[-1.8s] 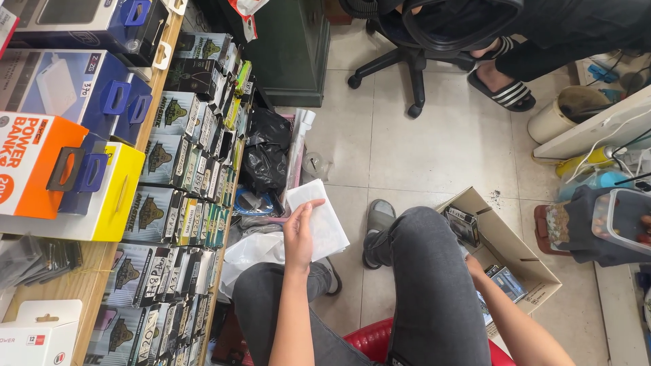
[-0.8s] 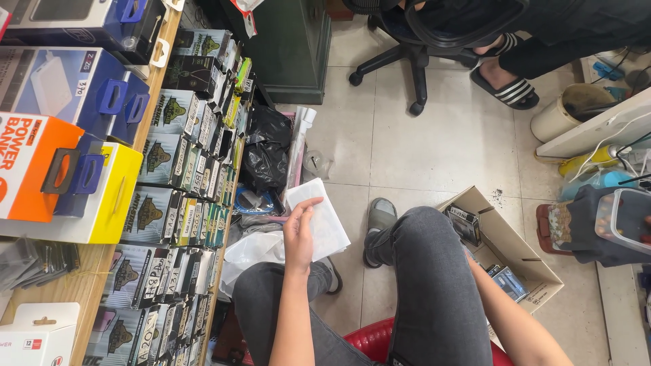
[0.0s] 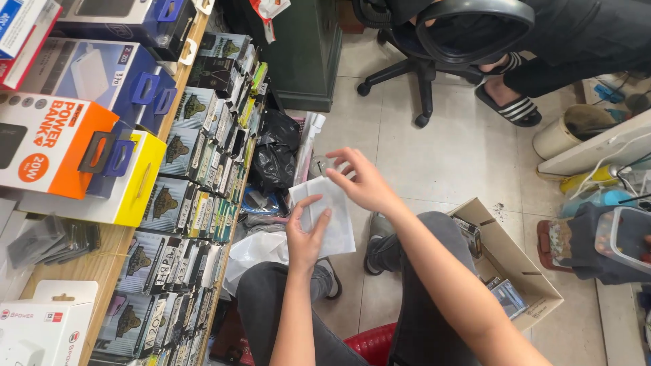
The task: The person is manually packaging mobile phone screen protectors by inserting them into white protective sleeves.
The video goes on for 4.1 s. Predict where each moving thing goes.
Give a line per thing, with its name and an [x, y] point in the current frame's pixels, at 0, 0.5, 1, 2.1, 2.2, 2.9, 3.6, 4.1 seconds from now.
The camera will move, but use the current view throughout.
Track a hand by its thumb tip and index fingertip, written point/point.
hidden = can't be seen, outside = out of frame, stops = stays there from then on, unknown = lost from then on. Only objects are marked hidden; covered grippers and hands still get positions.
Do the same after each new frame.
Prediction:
white protective sleeve: [331, 217] [336, 209] [340, 215] [345, 217] [344, 216] [345, 217] [345, 212] [340, 209]
black screen protector with gold warrior print: hidden hidden hidden [347, 210] [346, 210] [347, 211] [347, 207] [356, 167]
stack of white sleeves: [310, 213] [317, 221] [317, 220] [323, 226] [322, 225] [324, 225] [325, 227] [319, 225]
left hand: [328, 208]/[321, 194] [336, 205]/[338, 201] [340, 207]/[343, 222] [342, 213]/[345, 221] [344, 211]/[347, 219] [345, 212]/[348, 222] [344, 210]/[346, 222] [337, 205]/[342, 219]
right hand: [329, 172]/[327, 155] [339, 171]/[335, 172] [338, 175]/[337, 182] [348, 164]/[349, 174] [343, 170]/[344, 179] [346, 177]/[347, 180] [345, 177]/[345, 174] [358, 145]/[357, 151]

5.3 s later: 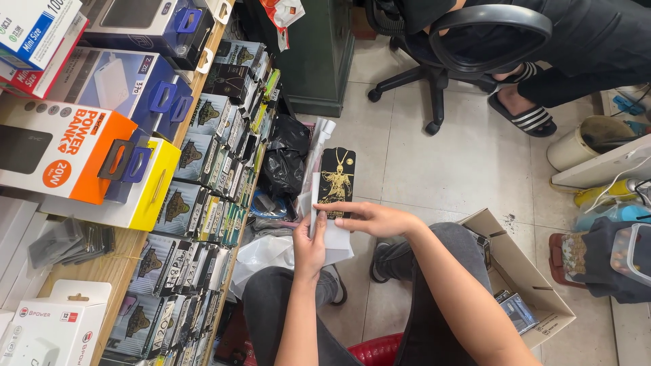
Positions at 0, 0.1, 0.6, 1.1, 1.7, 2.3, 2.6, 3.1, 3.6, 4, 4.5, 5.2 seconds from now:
black screen protector with gold warrior print: [337, 183] [338, 183] [344, 186] [342, 186] [327, 181] [349, 189] [340, 184] [351, 191] [340, 183] [338, 184] [328, 182] [337, 183]
right hand: [335, 219]/[315, 206] [336, 211]/[317, 205] [345, 188]/[335, 161] [347, 188]/[336, 165] [339, 229]/[321, 221] [353, 177]/[356, 138] [336, 225]/[317, 209] [356, 176]/[356, 140] [340, 204]/[322, 194] [341, 201]/[330, 169] [342, 214]/[327, 209] [337, 221]/[318, 208]

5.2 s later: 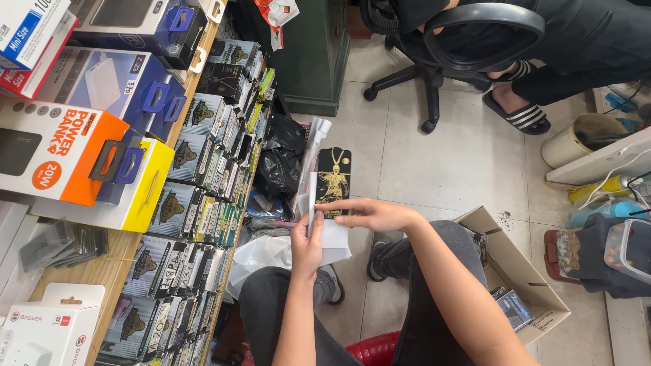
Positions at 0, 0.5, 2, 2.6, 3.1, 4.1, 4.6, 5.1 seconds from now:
white protective sleeve: [312, 200] [319, 201] [340, 238] [334, 237] [336, 238] [340, 223] [477, 202] [459, 272]
black screen protector with gold warrior print: [333, 183] [341, 187] [366, 153] [345, 175] [341, 184] hidden hidden hidden
white protective sleeve: hidden hidden hidden hidden hidden hidden [337, 238] [350, 234]
stack of white sleeves: [333, 238] [335, 240] [319, 208] [309, 209] [311, 210] [312, 212] [327, 215] [340, 212]
left hand: [319, 204]/[330, 217] [324, 211]/[333, 225] [333, 214]/[339, 225] [328, 209]/[337, 222] [330, 211]/[338, 220] [326, 213]/[336, 218] [323, 212]/[340, 210] [342, 212]/[357, 209]
right hand: [333, 221]/[315, 208] [334, 207]/[321, 177] [372, 156]/[374, 143] [345, 181]/[344, 169] [344, 194]/[345, 155] [340, 203]/[333, 187] [500, 199]/[497, 195] [471, 277]/[474, 273]

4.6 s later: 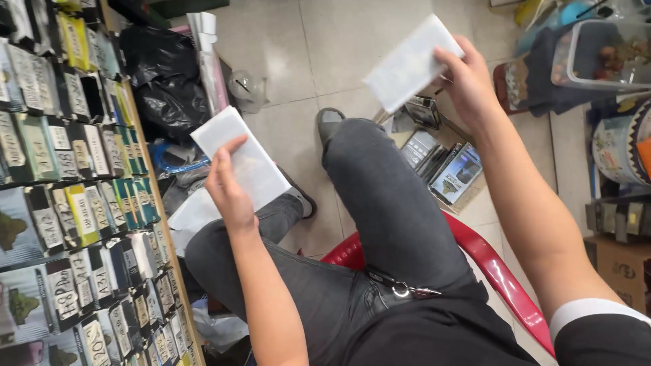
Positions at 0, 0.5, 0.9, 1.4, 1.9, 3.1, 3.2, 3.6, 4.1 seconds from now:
white protective sleeve: [412, 64] [415, 144] [396, 141] hidden hidden hidden hidden hidden hidden
white protective sleeve: [254, 175] [264, 167] [262, 168] [256, 166] [243, 162] [242, 157] [248, 154] [243, 154] [248, 171]
black screen protector with gold gorilla print: hidden hidden hidden hidden hidden [242, 146] [242, 131] [229, 97] [227, 107]
stack of white sleeves: [230, 153] [240, 145] [238, 147] [232, 151] [208, 168] [217, 168] [220, 170] [216, 171] [233, 182]
left hand: [221, 152]/[246, 139] [240, 145]/[263, 131] [232, 146]/[249, 133] [238, 159]/[239, 135] [233, 156]/[227, 139] [235, 144]/[249, 155] [240, 145]/[254, 157] [233, 146]/[248, 153] [219, 148]/[242, 152]
right hand: [436, 50]/[433, 45] [426, 145]/[429, 140] [398, 149]/[403, 144] [389, 139]/[393, 134] [260, 81]/[251, 64] [229, 116]/[228, 119] [232, 85]/[230, 88] [225, 80]/[232, 87] [224, 91]/[229, 94]

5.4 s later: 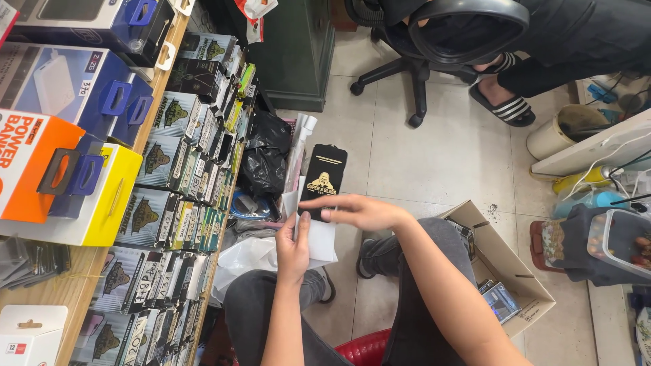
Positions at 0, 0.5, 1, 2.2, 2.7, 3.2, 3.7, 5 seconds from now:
black screen protector with gold gorilla print: [322, 183] [318, 181] [327, 185] [307, 181] [324, 184] [324, 185] [331, 187] [310, 180]
left hand: [306, 206]/[319, 217] [300, 210]/[314, 217] [309, 208]/[322, 221] [295, 212]/[307, 219] [307, 206]/[319, 220] [305, 207]/[318, 216] [312, 208]/[326, 221] [297, 210]/[310, 217]
right hand: [322, 214]/[300, 204] [322, 228]/[301, 206] [332, 184]/[329, 143] [323, 232]/[300, 217] [332, 182]/[322, 149] [322, 226]/[299, 207] [334, 184]/[328, 146] [326, 220]/[306, 212]

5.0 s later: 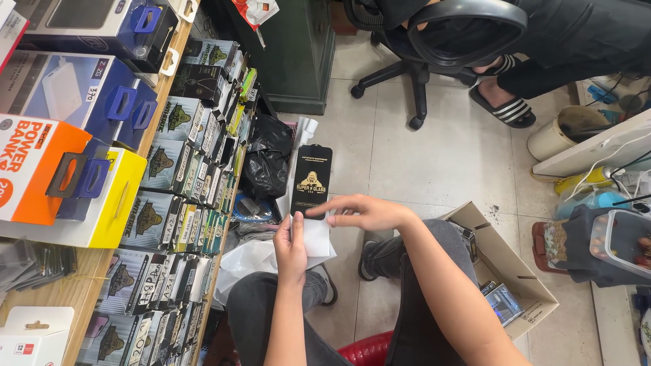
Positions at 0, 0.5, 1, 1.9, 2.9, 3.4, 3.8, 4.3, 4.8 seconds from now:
white protective sleeve: [291, 203] [300, 204] [309, 203] [298, 204] [293, 205] [292, 205] [306, 204] [306, 204] [311, 214]
black screen protector with gold gorilla print: [311, 182] [323, 184] [333, 189] [318, 184] [315, 184] [312, 182] [328, 188] stops
stack of white sleeves: [314, 239] [321, 242] [324, 243] [318, 240] [316, 239] [315, 239] [322, 243] [322, 244] [329, 243]
left hand: [298, 212]/[311, 219] [305, 215]/[317, 220] [313, 210]/[325, 221] [303, 210]/[317, 217] [299, 209]/[314, 219] [298, 207]/[312, 218] [311, 209]/[323, 221] stops
right hand: [327, 221]/[307, 214] [321, 218]/[303, 190] [336, 185]/[333, 146] [322, 214]/[305, 186] [327, 200]/[310, 172] [330, 201]/[312, 190] [328, 201]/[314, 168] [346, 172]/[348, 140] [327, 192]/[320, 183]

